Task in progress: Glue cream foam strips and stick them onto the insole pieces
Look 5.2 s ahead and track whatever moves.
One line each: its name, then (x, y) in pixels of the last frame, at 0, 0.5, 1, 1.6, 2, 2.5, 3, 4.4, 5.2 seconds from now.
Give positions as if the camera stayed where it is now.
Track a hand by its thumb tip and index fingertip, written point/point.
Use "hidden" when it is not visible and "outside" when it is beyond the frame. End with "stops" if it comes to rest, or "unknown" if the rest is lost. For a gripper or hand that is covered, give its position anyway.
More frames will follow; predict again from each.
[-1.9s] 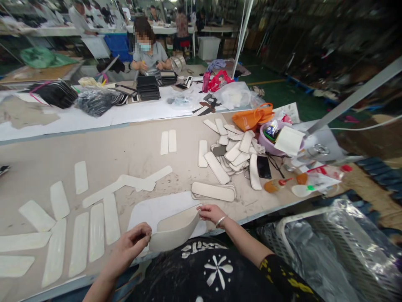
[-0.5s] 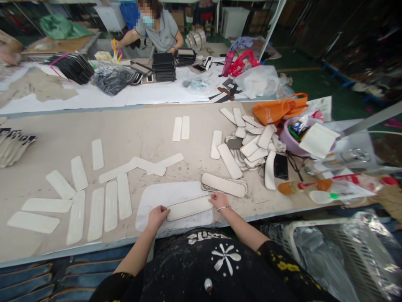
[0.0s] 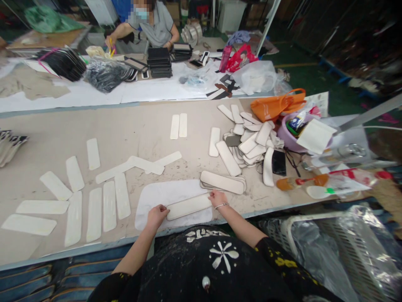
cream foam strip: (189, 206) (190, 207) (189, 207) (185, 208) (186, 208) (189, 194) (190, 184) (190, 189) (222, 144)
dark-edged insole piece: (189, 207) (189, 207) (189, 207) (189, 207) (188, 208) (191, 201) (183, 213) (178, 192) hidden
left hand: (167, 211)/(166, 212) (167, 211)/(164, 211) (167, 211)/(164, 210) (167, 210)/(165, 210) (167, 210)/(166, 207) (155, 201)/(156, 202) (169, 179)/(189, 176) (171, 167)/(172, 165) (156, 179)/(156, 179)
right hand: (210, 198)/(210, 196) (210, 197)/(210, 196) (211, 196)/(212, 194) (189, 221)/(185, 205) (205, 207)/(203, 194) (205, 195)/(202, 197) (203, 220)/(204, 214) (198, 204)/(198, 207) (223, 190)/(222, 177)

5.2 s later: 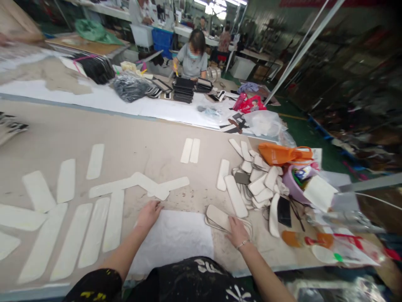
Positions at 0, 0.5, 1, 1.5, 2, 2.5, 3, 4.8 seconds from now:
cream foam strip: (230, 177) (252, 156) stops
cream foam strip: (152, 186) (149, 185) (146, 182) (146, 180) (147, 181) (144, 176) (127, 172) (78, 184)
dark-edged insole piece: (225, 221) (226, 218) (184, 245) stops
cream foam strip: (173, 185) (173, 185) (173, 185) (173, 185) (173, 185) (174, 186) (183, 188) (183, 188)
cream foam strip: (114, 186) (114, 186) (114, 186) (114, 186) (114, 186) (118, 186) (131, 184) (128, 186)
left hand: (160, 207)/(159, 205) (164, 201)/(162, 204) (159, 193)/(160, 194) (152, 192)/(154, 191) (150, 196)/(152, 193) (139, 184)/(138, 185) (115, 175)/(111, 178) (70, 191)/(63, 190)
right hand: (228, 233)/(228, 216) (232, 228)/(225, 219) (200, 237)/(196, 225) (182, 185)/(179, 189) (180, 188)/(179, 186) (184, 188)/(186, 187) (182, 200)/(184, 200) (154, 188)/(154, 189)

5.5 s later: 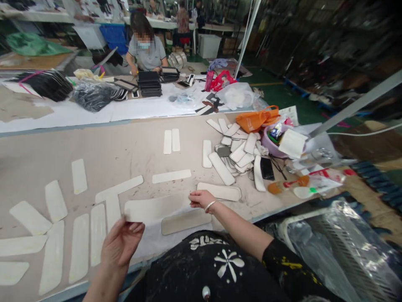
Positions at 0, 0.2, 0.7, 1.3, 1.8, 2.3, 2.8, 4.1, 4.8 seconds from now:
cream foam strip: (157, 208) (176, 209) (188, 222) stops
left hand: (124, 220)/(123, 221) (149, 223)/(146, 225) (167, 229)/(165, 231) (165, 232)/(165, 236) (165, 234)/(165, 238) (167, 232)/(165, 237) (166, 232)/(164, 236) (165, 234)/(164, 238) (166, 233)/(162, 240)
right hand: (188, 200)/(191, 200) (204, 208)/(204, 206) (213, 219)/(212, 213) stops

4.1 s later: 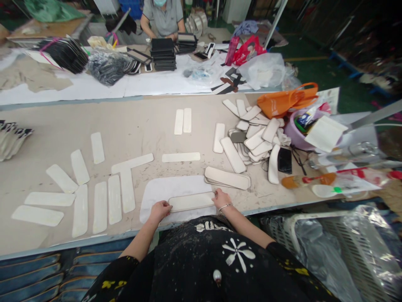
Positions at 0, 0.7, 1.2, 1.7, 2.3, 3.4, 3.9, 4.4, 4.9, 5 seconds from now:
cream foam strip: (192, 201) (191, 201) (189, 203) (190, 202) (192, 202) (191, 202) (193, 207) (231, 155) (261, 122) (261, 122)
dark-edged insole piece: (192, 202) (192, 202) (192, 202) (192, 202) (192, 202) (191, 202) (193, 207) (232, 154) (261, 122) (261, 122)
left hand: (170, 207)/(169, 210) (171, 206)/(167, 211) (171, 206)/(167, 211) (169, 206)/(166, 210) (178, 214)/(175, 201) (175, 206)/(171, 201) (178, 202)/(174, 202) (177, 188)/(176, 188) (187, 193)/(188, 193) (186, 193)/(186, 193)
right hand: (214, 199)/(215, 194) (215, 197)/(217, 195) (197, 216)/(191, 204) (208, 212)/(205, 196) (207, 212)/(205, 196) (209, 204)/(208, 189) (210, 206)/(210, 206) (247, 157)/(245, 157) (233, 181)/(234, 175) (231, 182)/(232, 178)

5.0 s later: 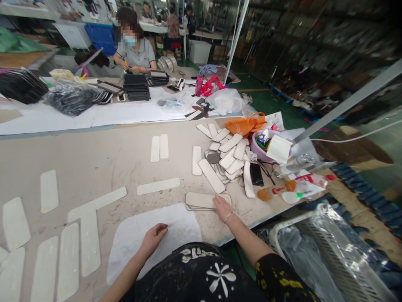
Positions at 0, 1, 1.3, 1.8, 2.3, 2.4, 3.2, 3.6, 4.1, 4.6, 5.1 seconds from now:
cream foam strip: (158, 186) (158, 186) (158, 185) (160, 196) (172, 229) (173, 235) (177, 236) stops
dark-edged insole piece: (206, 200) (175, 238) (176, 237) stops
left hand: (167, 229)/(168, 228) (135, 199)/(136, 200) (136, 195)/(139, 196) (136, 205)/(137, 205) (137, 256)/(139, 258) (138, 262)/(140, 264) (151, 238)/(150, 246) (154, 239)/(151, 245) stops
right hand: (213, 206)/(214, 201) (196, 240)/(191, 234) (199, 241)/(193, 236) (195, 226)/(194, 217) (193, 227)/(195, 215) (198, 227)/(198, 222) (202, 230)/(203, 237) stops

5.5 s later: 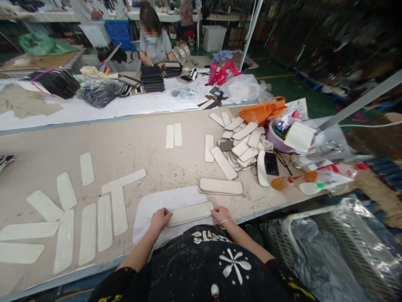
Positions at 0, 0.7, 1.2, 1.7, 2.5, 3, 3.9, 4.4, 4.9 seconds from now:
right hand: (212, 211)/(213, 215) (213, 211)/(214, 216) (212, 212)/(214, 215) (212, 211)/(214, 215) (212, 212)/(214, 215) (212, 211)/(214, 213) (212, 210)/(216, 213) (199, 225)/(198, 207) (203, 222)/(203, 205)

